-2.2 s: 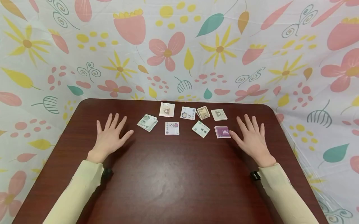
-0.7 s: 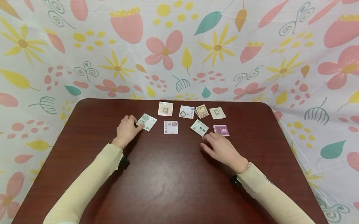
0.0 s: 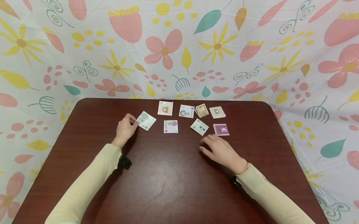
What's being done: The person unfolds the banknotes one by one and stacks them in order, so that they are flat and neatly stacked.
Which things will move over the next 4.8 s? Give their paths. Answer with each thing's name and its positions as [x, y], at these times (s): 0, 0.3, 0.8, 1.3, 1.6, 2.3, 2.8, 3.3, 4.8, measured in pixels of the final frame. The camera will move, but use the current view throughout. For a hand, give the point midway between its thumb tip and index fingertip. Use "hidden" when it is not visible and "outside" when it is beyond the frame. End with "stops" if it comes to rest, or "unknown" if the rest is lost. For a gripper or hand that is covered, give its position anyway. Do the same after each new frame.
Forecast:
green 50 banknote: [146, 121] [145, 120] [149, 123] [168, 138] [178, 150] [183, 157] [182, 152] [184, 142] [182, 151]
left hand: [142, 122] [140, 120] [145, 120] [166, 131] [177, 141] [185, 147] [185, 141] [180, 139] [178, 146]
right hand: [206, 147] [207, 146] [207, 145] [204, 143] [198, 142] [196, 150] [197, 148] [200, 141] [197, 144]

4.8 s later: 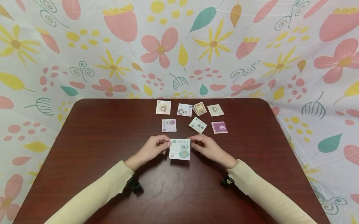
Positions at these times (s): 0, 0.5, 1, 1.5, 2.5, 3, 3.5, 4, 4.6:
left hand: [177, 145] [171, 144] [169, 146] [169, 145] [172, 153] [171, 153] [165, 130] [160, 113] [163, 113]
right hand: [196, 142] [201, 144] [205, 142] [204, 147] [202, 151] stops

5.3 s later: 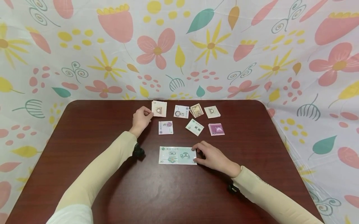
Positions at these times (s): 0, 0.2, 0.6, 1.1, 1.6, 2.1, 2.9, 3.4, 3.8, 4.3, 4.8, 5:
beige 20 banknote: [159, 109] [158, 110] [157, 115] [164, 131] [174, 144] [179, 147] [180, 148] [180, 148] [181, 146] [183, 145] [180, 151] [179, 153]
left hand: [158, 113] [157, 113] [155, 116] [162, 126] [173, 136] [178, 139] [179, 139] [179, 139] [178, 139] [171, 135] [171, 136] [173, 139]
right hand: [199, 155] [199, 155] [199, 155] [200, 155] [199, 146] [195, 142] [194, 143] [194, 142] [194, 141] [199, 140] [196, 144] [195, 145]

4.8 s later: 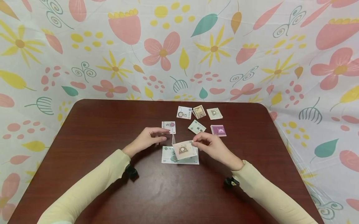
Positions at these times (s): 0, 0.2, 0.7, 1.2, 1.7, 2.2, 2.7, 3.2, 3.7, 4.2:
left hand: [174, 136] [176, 138] [173, 139] [169, 139] [169, 139] [171, 143] [172, 154] stops
right hand: [198, 144] [198, 144] [201, 141] [204, 140] [204, 139] [202, 145] [201, 154] stops

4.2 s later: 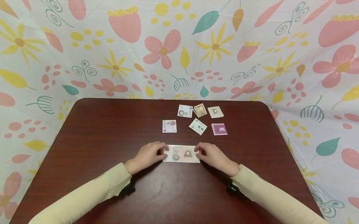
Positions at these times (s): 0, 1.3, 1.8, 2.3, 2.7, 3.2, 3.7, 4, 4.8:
left hand: [173, 153] [173, 150] [170, 149] [173, 136] [179, 115] [185, 108] [187, 109] [184, 109] [179, 107]

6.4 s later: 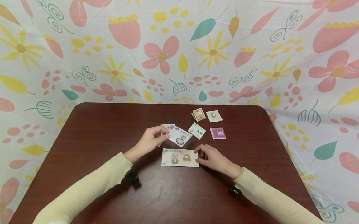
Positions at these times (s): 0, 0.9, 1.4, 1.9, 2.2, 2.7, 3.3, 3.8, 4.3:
blue 10 banknote: [179, 137] [182, 147] [182, 145] [182, 146] [182, 147] [181, 149] [181, 157] stops
left hand: [176, 136] [174, 145] [170, 145] [170, 150] [169, 144] [173, 149] [173, 157] stops
right hand: [202, 156] [201, 149] [203, 149] [205, 145] [205, 146] [203, 148] [200, 157] stops

